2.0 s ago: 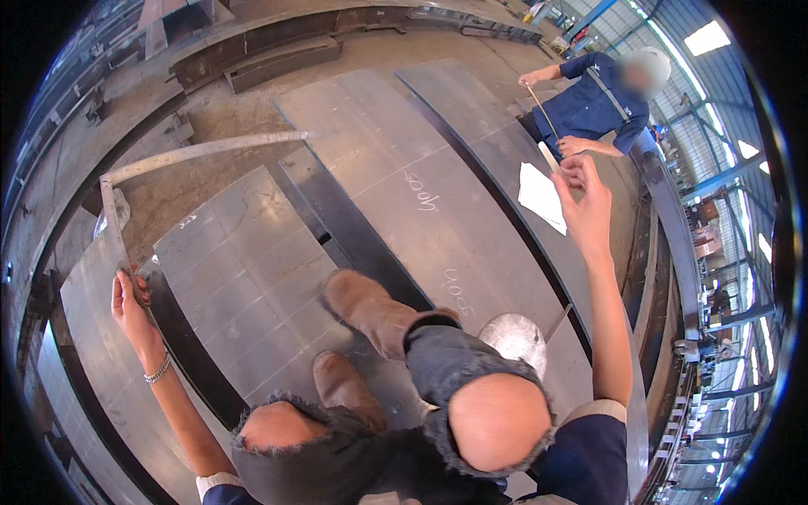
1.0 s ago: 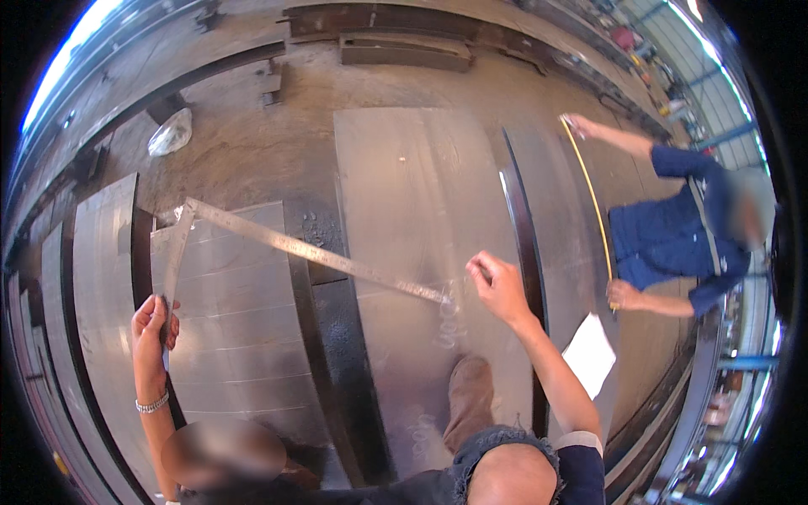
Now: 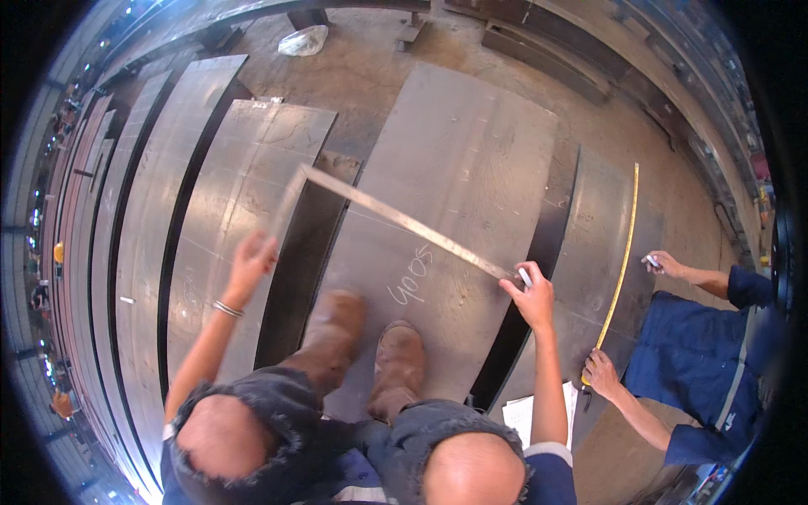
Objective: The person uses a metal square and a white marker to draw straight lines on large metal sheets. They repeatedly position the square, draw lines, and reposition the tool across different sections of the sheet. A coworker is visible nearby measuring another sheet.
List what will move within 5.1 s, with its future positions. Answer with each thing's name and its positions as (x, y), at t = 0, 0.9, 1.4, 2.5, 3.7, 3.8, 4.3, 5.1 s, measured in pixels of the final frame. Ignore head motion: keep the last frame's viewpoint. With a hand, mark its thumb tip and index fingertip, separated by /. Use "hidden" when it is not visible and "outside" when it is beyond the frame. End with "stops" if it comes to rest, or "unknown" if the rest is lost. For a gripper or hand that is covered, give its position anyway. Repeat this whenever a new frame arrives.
L-shaped metal square: (385, 211) (421, 245) (416, 243) (417, 213) (420, 215) (416, 226) (418, 224) (412, 216)
white marker stick: (525, 278) (561, 268) (548, 242) (526, 235) (510, 231) (505, 229) (469, 186) (387, 181)
left hand: (273, 240)/(271, 238) (338, 271)/(338, 273) (329, 277)/(320, 278) (327, 249)/(322, 253) (326, 248)/(320, 251) (327, 249)/(320, 251) (329, 248)/(322, 250) (333, 249)/(326, 251)
right hand: (503, 281)/(520, 269) (551, 260)/(554, 263) (549, 237)/(547, 240) (524, 236)/(520, 231) (509, 235)/(507, 227) (506, 234)/(504, 228) (478, 192)/(476, 187) (402, 184)/(399, 180)

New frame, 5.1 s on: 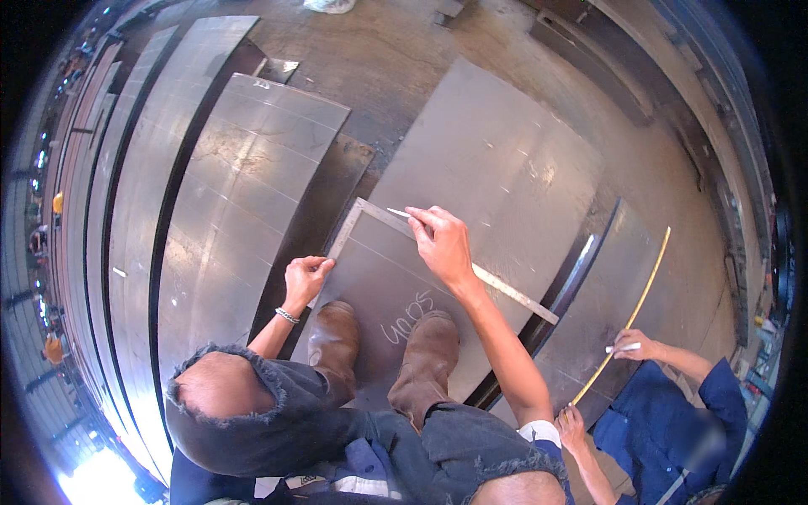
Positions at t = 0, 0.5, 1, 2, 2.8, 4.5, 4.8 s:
L-shaped metal square: (423, 236) (430, 236) (441, 247) (437, 244) (453, 203) (444, 220) (446, 216)
white marker stick: (400, 213) (388, 205) (372, 202) (566, 287) (577, 254) (545, 257) (549, 256)
left hand: (331, 262)/(325, 260) (335, 263)/(329, 262) (335, 262)/(328, 260) (332, 260)/(326, 260) (334, 221)/(331, 217) (335, 245)/(328, 236) (335, 239)/(328, 233)
right hand: (416, 221)/(414, 213) (403, 216)/(399, 202) (390, 220)/(383, 203) (567, 311)/(567, 300) (565, 267)/(576, 254) (546, 265)/(544, 266) (550, 264)/(546, 265)

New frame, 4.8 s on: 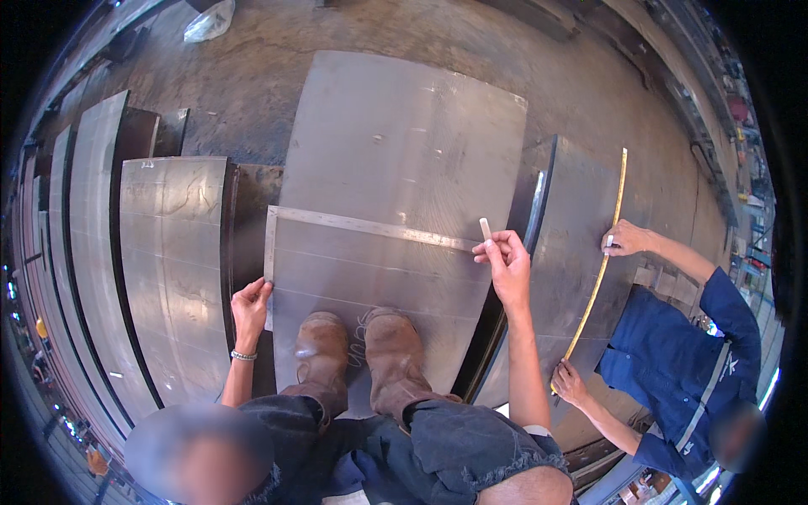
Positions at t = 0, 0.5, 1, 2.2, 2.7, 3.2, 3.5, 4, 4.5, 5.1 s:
L-shaped metal square: (361, 225) (362, 224) (367, 224) (370, 220) (373, 221) (367, 219) (372, 218) (360, 217) (368, 192) (364, 193)
white marker stick: (486, 230) (484, 229) (462, 216) (297, 198) (283, 205) (409, 226) (530, 249) (518, 213) (533, 182) (530, 179)
left hand: (269, 283)/(262, 278) (269, 284)/(264, 278) (270, 282)/(264, 277) (277, 281)/(271, 276) (278, 281)/(272, 277) (274, 280)/(267, 276) (273, 279)/(267, 275) (268, 273)/(266, 275) (270, 249)/(269, 251) (271, 252)/(270, 254)
right hand: (490, 239)/(487, 239) (487, 239)/(486, 238) (468, 227)/(467, 224) (321, 210)/(313, 196) (301, 216)/(294, 200) (431, 241)/(432, 237) (536, 260)/(536, 254) (498, 252)/(516, 216) (510, 226)/(530, 186) (508, 214)/(528, 180)

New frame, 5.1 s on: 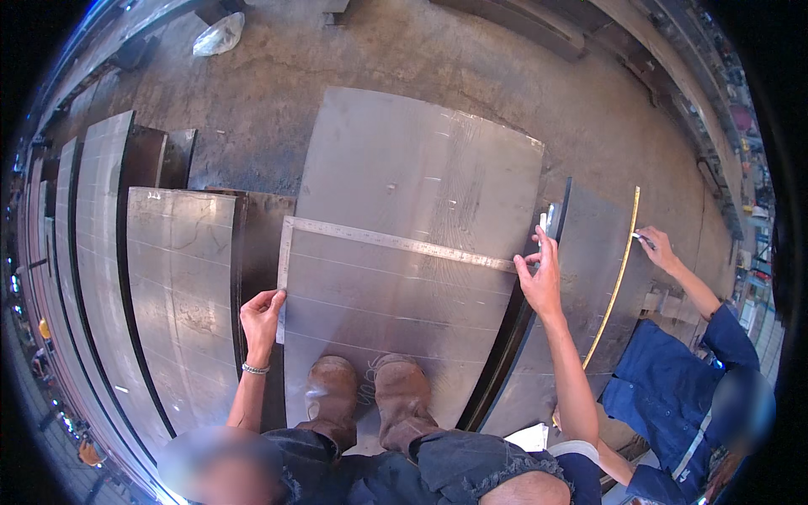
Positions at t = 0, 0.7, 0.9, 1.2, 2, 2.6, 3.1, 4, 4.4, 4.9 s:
L-shaped metal square: (376, 237) (375, 229) (374, 231) (374, 230) (385, 229) (390, 229) (385, 225) (389, 215) (392, 183) (390, 182)
white marker stick: (543, 223) (538, 217) (537, 217) (537, 216) (307, 204) (299, 210) (467, 240) (546, 217) (552, 190) (557, 183)
left hand: (282, 291)/(280, 292) (281, 285)/(278, 291) (281, 286)/(278, 293) (281, 285)/(280, 292) (287, 284)/(283, 290) (287, 284)/(281, 291) (285, 281)/(279, 287) (283, 266)/(280, 270) (289, 240)/(285, 238) (289, 244)/(286, 246)
right hand: (519, 259)/(540, 225) (517, 252)/(535, 221) (517, 253)/(535, 221) (517, 253)/(535, 221) (337, 214)/(326, 201) (324, 223)/(316, 211) (489, 256)/(482, 243) (521, 260)/(543, 221) (533, 226)/(550, 194) (545, 211)/(555, 190)

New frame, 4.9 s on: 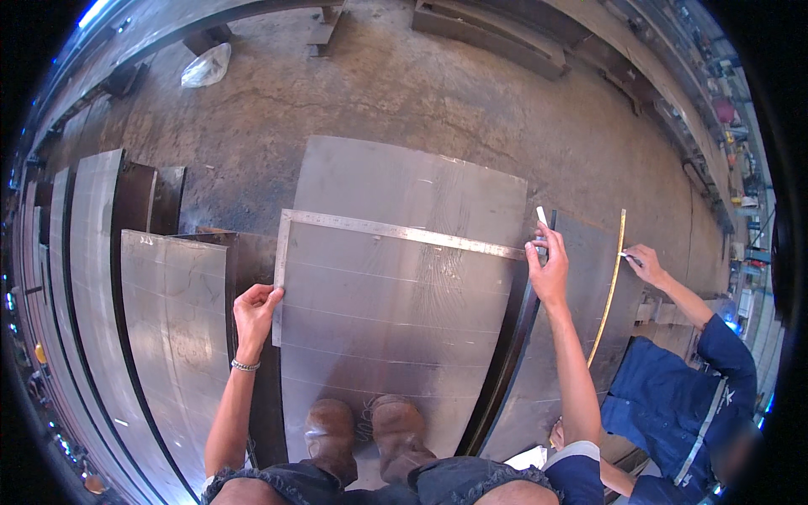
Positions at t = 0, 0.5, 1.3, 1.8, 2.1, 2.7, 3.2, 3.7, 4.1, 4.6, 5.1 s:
L-shaped metal square: (376, 229) (377, 228) (376, 228) (391, 228) (390, 227) (384, 222) (376, 223) (382, 187) (386, 182) (386, 185) (388, 189)
white marker stick: (542, 217) (547, 216) (422, 201) (298, 204) (296, 209) (517, 244) (535, 228) (547, 197) (549, 187) (549, 187) (478, 158)
left hand: (281, 291)/(278, 292) (279, 290)/(276, 293) (281, 289)/(279, 294) (285, 287)/(280, 292) (284, 287)/(280, 293) (279, 282)/(275, 289) (278, 287)/(276, 292) (274, 244)/(272, 243) (284, 247)/(276, 240) (283, 249)/(277, 247) (287, 249)/(281, 247)
right hand: (530, 246)/(540, 223) (546, 239)/(547, 225) (445, 215)/(438, 197) (321, 215)/(308, 200) (327, 225)/(314, 208) (546, 258)/(531, 245) (531, 263)/(534, 239) (531, 240)/(543, 204) (535, 226)/(545, 193) (537, 224)/(546, 195) (492, 176)/(490, 160)

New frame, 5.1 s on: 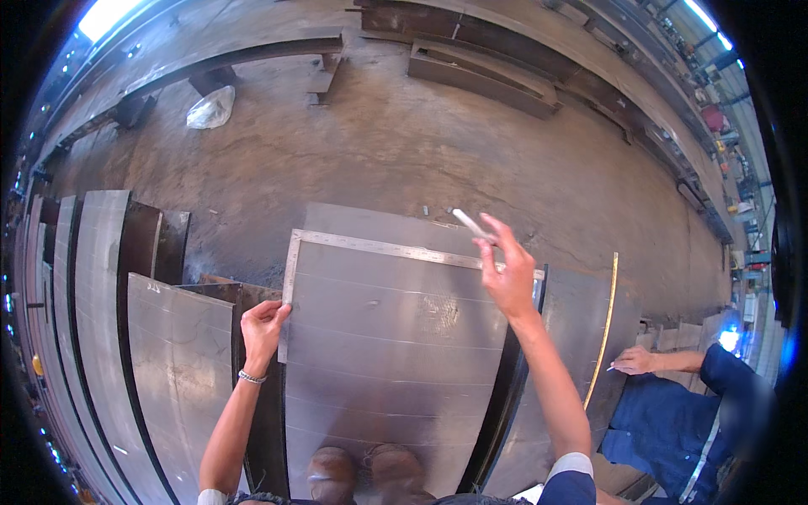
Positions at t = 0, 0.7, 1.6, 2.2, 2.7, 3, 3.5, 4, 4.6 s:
L-shaped metal square: (385, 249) (390, 247) (392, 243) (346, 265) (222, 228) (191, 231) (147, 280) (76, 301) (155, 344)
white marker stick: (470, 223) (304, 228) (555, 266) (518, 315) (503, 366) (490, 408) (506, 439) (438, 408) (404, 398)
left hand: (288, 307)/(283, 304) (291, 305)/(285, 304) (288, 300)/(283, 301) (235, 326)/(241, 336) (129, 339)/(140, 343) (104, 357)/(114, 358) (78, 405)/(84, 392) unknown
right hand: (484, 241)/(481, 225) (325, 236)/(317, 226) (571, 272)/(562, 263) (527, 323)/(529, 317) (507, 372)/(518, 379) (493, 422)/(495, 409) (500, 444)/(508, 428) (444, 409)/(439, 409) (412, 403)/(405, 401)

